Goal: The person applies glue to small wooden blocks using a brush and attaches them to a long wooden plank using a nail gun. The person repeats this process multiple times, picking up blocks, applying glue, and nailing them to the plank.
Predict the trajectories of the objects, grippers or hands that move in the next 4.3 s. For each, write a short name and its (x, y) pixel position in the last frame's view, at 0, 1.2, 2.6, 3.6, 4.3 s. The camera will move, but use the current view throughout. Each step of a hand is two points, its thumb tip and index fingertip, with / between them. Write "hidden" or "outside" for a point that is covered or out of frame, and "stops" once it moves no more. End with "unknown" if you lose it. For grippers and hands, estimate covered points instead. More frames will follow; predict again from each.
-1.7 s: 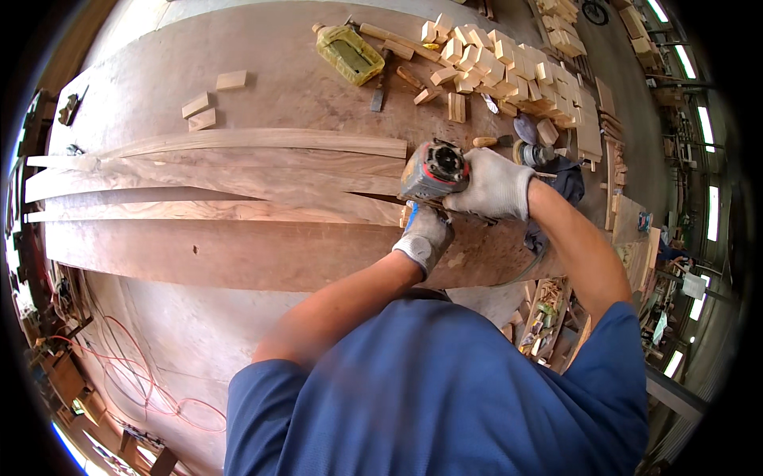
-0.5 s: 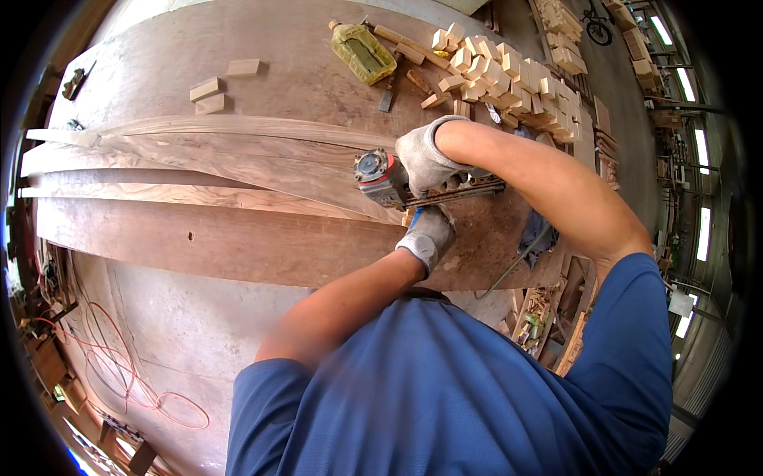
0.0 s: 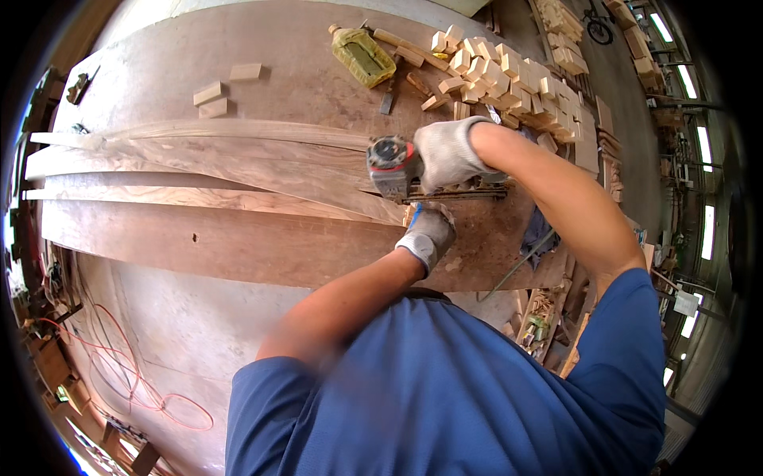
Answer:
pneumatic nail gun: (405, 173) (467, 253) (481, 253) stops
long curved wooden plank: (224, 165) (236, 162) (187, 168) (228, 274) (91, 223)
small wooden block: (409, 215) hidden (425, 233) (476, 379) hidden
left hand: (440, 227)/(438, 220) (396, 226)/(407, 205) (200, 189)/(211, 196) (134, 246)/(166, 227) (132, 417)/(171, 346)
right hand: (434, 188)/(448, 182) (462, 273)/(472, 255) (422, 248)/(426, 228) (403, 342)/(413, 328) (345, 304)/(368, 273)

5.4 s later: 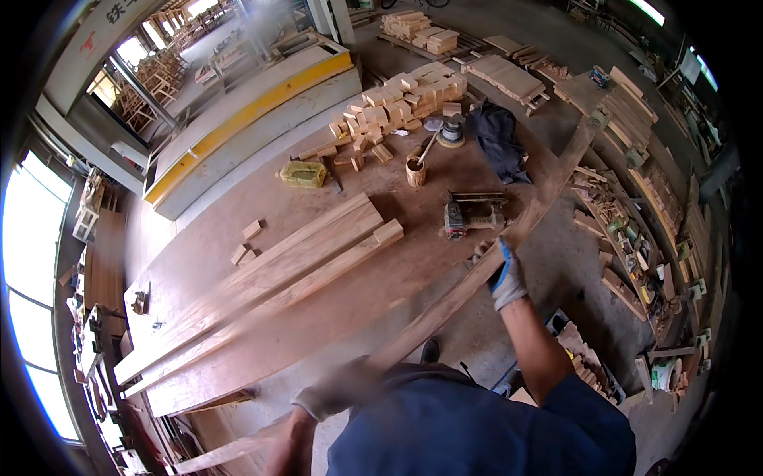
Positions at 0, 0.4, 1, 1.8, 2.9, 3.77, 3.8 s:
long curved wooden plank: (435, 317) (296, 363) (253, 335) (295, 309) (283, 304) (284, 315) (284, 315)
left hand: (378, 398)/(373, 367) (297, 363)/(305, 345) (249, 330)/(255, 325) (275, 311)/(273, 292) (276, 300)/(268, 277) (255, 258)/(252, 257) (255, 258)/(252, 256)
right hand: (501, 238)/(492, 242) (540, 218)/(526, 217) (502, 250)/(492, 253) (330, 293)/(332, 297) (416, 244)/(410, 220) (454, 250)/(454, 231) (455, 251)/(456, 232)

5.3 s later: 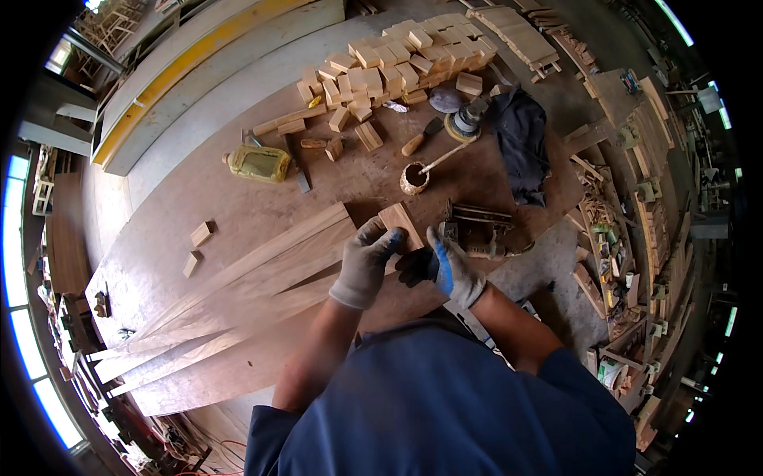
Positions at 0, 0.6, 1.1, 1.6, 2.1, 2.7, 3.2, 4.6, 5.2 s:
small wooden block: (401, 226) (387, 221) (365, 223) (360, 223) (367, 224) (374, 220) (379, 227) (375, 226) (365, 221)
long-handled glue brush: (446, 156) (446, 156) (446, 155) (450, 154) (464, 163) (467, 174) (449, 195) (465, 201) (443, 236)
left hand: (395, 231)/(400, 225) (375, 222)/(402, 225) (349, 225)/(370, 213) (335, 220)/(359, 212) (368, 229)/(373, 218) (391, 239)/(382, 216) (383, 234)/(388, 218) (393, 247)/(383, 216) (355, 220)/(375, 212)
right hand: (426, 232)/(402, 253) (408, 226)/(396, 244) (442, 161)/(448, 157) (442, 151)/(440, 160) (458, 154)/(454, 163) (492, 160)/(479, 167) (466, 184)/(453, 186) (475, 196)/(464, 194) (451, 241)/(447, 234)

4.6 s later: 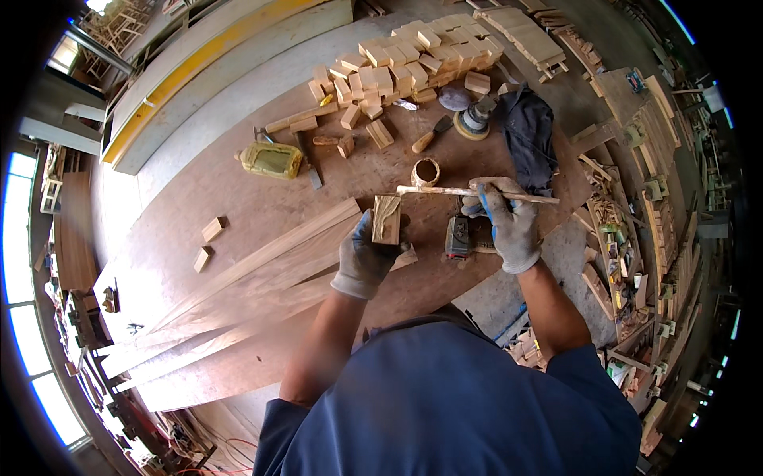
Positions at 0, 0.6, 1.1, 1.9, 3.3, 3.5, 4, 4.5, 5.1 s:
pneumatic nail gun: (467, 237) (467, 237) (467, 237) (467, 237) (467, 237) (467, 237) (491, 225) (489, 227) (482, 228)
small wooden block: (386, 219) (377, 214) (373, 212) (369, 210) (365, 256) (375, 263) (405, 256) stops
long-handled glue brush: (475, 193) (452, 226) (449, 234) (430, 248) (457, 158) (455, 152) stops
left hand: (404, 241)/(394, 210) (366, 214)/(386, 207) (351, 209)/(375, 199) (347, 205)/(369, 195) (375, 268)/(368, 246) (377, 274)/(374, 251) (399, 266)/(401, 244) (399, 267)/(399, 242) (399, 266)/(398, 250)
right hand: (484, 188)/(473, 187) (461, 231)/(457, 225) (458, 243)/(449, 237) (446, 265)/(432, 265) (445, 157)/(448, 156) (433, 173)/(439, 170) (478, 255)/(475, 230) (476, 256)/(473, 230) (474, 251)/(471, 225)

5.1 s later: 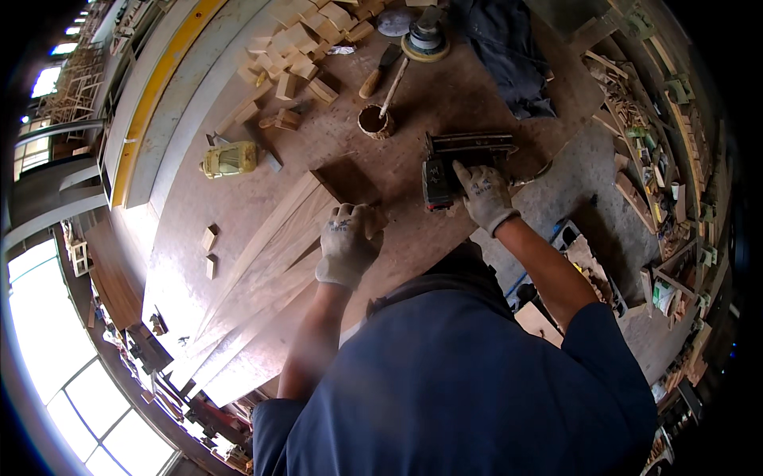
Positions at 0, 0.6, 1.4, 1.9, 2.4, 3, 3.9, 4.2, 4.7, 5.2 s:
pneumatic nail gun: (458, 170) (457, 170) (463, 166) (463, 166) (463, 166) (455, 170) (432, 203) stops
right hand: (468, 191)/(457, 161) (467, 199)/(457, 164) (379, 227)/(388, 222) (381, 227)/(391, 221) (401, 213)/(405, 204) (466, 196)/(457, 166) (440, 216)/(440, 203) stops

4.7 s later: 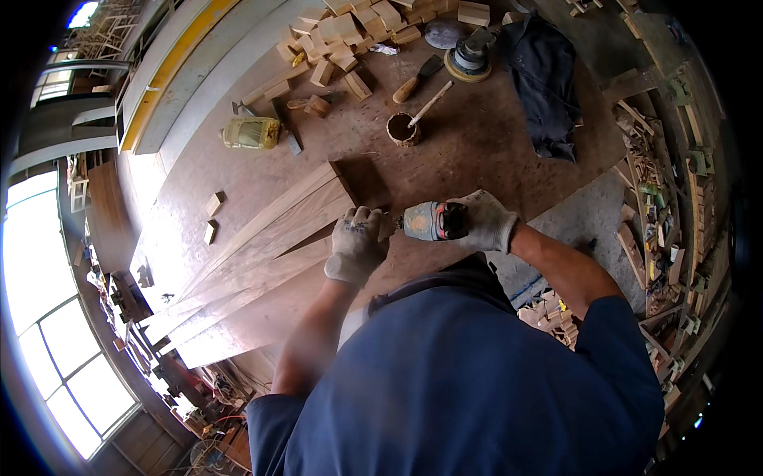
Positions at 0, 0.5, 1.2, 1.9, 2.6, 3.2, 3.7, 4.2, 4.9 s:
pneumatic nail gun: (441, 220) (445, 220) (404, 182) (333, 203) (307, 228) (306, 231) (359, 192) (482, 182) (489, 192)
long curved wooden plank: (258, 273) (258, 273) (258, 273) (258, 273) (258, 273) (258, 273) (258, 273) (258, 273) (298, 248)
left hand: (383, 235)/(381, 217) (382, 235)/(380, 218) (389, 226)/(387, 209) (408, 202)/(404, 194) (417, 198)/(416, 196) (417, 203)/(413, 198) (380, 221)/(382, 211) (370, 236)/(371, 211) (361, 236)/(360, 209)
right hand: (446, 232)/(447, 221) (448, 232)/(448, 220) (417, 210)/(411, 184) (367, 220)/(360, 201) (340, 222)/(347, 200) (339, 224)/(346, 199) (398, 218)/(405, 187) (485, 186)/(486, 181) (376, 221)/(373, 206)

